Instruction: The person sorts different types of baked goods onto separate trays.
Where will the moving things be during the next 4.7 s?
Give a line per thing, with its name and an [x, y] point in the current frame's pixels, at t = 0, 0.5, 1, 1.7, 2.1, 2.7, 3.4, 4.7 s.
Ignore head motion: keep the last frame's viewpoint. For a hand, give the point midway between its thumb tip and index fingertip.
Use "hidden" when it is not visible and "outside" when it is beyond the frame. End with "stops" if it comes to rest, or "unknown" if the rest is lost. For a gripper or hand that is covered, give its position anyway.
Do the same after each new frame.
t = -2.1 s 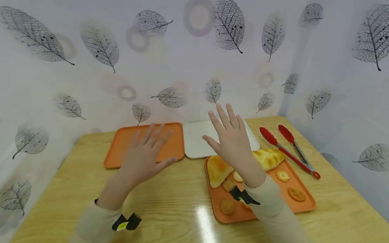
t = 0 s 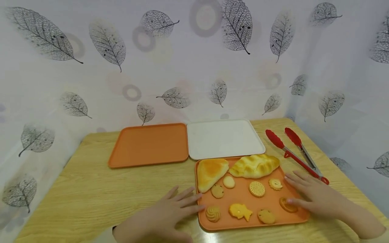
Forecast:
large orange serving tray: [249, 192] [228, 193] [209, 196] [202, 195] stops
red and steel tongs: [297, 153] [297, 153] [297, 153] [297, 153] [297, 153] [297, 153] [298, 153] [294, 135]
long ridged bread: [255, 166] [235, 167] [219, 169] [213, 168] stops
triangular bread: [211, 172] [191, 174] [173, 177] [167, 175] stops
small pale round cookie: [229, 182] [209, 183] [191, 185] [185, 184] stops
chocolate chip cookie: [218, 191] [196, 193] [179, 196] [171, 194] stops
left hand: [200, 223] [174, 212] [161, 201] [153, 200] stops
right hand: [286, 189] [268, 193] [254, 195] [247, 189] [256, 157] [287, 135] [299, 156] [298, 141]

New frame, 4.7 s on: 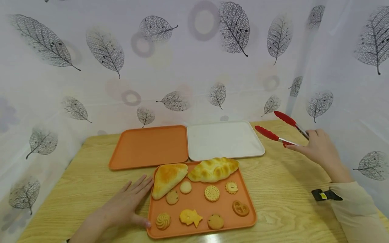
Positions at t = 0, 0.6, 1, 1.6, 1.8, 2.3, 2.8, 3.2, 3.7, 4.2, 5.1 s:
red and steel tongs: [293, 136] [270, 141] [257, 157] [249, 165] [247, 163] [250, 160] [249, 148] [235, 135] [211, 124] [190, 127] [188, 129]
long ridged bread: [213, 169] [213, 169] [213, 169] [213, 169] [213, 169] [215, 165] [214, 151] [202, 139] [181, 129] [165, 135] [164, 134]
right hand: [297, 141] [276, 148] [264, 160] [254, 166] [252, 166] [256, 162] [257, 152] [241, 138] [217, 127] [194, 129] [190, 130]

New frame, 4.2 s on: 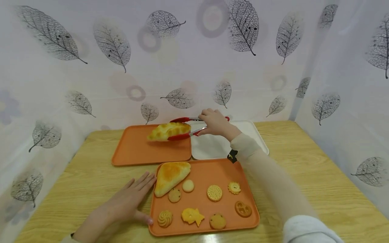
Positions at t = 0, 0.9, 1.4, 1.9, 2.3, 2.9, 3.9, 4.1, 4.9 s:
red and steel tongs: [195, 126] [192, 127] [194, 127] [199, 134] [206, 147] [207, 162] [208, 161] [210, 160] [211, 145]
triangular bread: [170, 175] [170, 175] [170, 175] [170, 175] [170, 175] [170, 175] [175, 175] [177, 174] [178, 156]
right hand: [198, 127] [194, 128] [197, 127] [203, 135] [212, 149] [213, 161] [213, 162] [215, 161] [216, 147]

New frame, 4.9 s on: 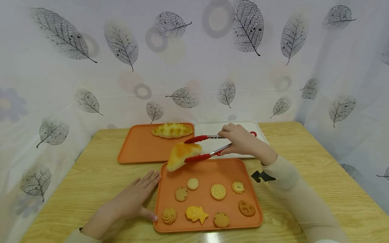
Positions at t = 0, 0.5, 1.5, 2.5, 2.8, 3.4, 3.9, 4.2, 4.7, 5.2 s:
red and steel tongs: [215, 144] [200, 136] [170, 138] [178, 138] [194, 137] [213, 148] [224, 162] [222, 168] [220, 171] [220, 171]
triangular bread: [182, 154] [167, 145] [143, 147] [141, 144] stops
right hand: [219, 147] [204, 137] [174, 140] [183, 139] [199, 139] [219, 150] [228, 162] [227, 168] [225, 172] [225, 172]

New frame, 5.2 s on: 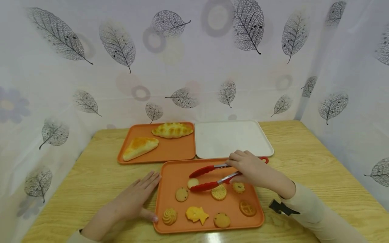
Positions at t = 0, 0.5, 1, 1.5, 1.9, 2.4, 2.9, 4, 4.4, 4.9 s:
red and steel tongs: [223, 173] [229, 167] [249, 143] [267, 129] [275, 126] [277, 130] [275, 132] [263, 129] [250, 137] [232, 151]
small pale round cookie: [193, 183] [196, 174] [215, 143] [234, 125] [244, 120] [250, 124] [250, 126] stops
right hand: [228, 175] [232, 168] [253, 146] [271, 133] [279, 130] [282, 134] [280, 136] [267, 132] [254, 140] [237, 153]

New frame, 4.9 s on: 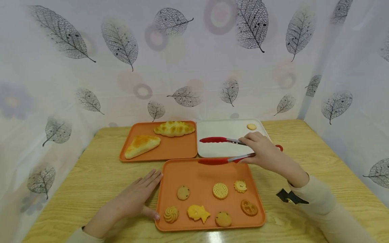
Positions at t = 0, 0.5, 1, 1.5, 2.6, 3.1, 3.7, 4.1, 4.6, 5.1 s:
red and steel tongs: [235, 151] [221, 174] [220, 182] [222, 183] [241, 154] [264, 135] [282, 130] [287, 133] [290, 136] [285, 137]
chocolate chip cookie: [184, 192] [184, 192] [184, 192] [188, 195] [205, 157] [227, 132] [247, 126] [254, 130] [257, 136] [257, 136]
right hand: [239, 153] [226, 174] [224, 181] [226, 183] [245, 156] [269, 138] [284, 134] [290, 136] [293, 141] [288, 141]

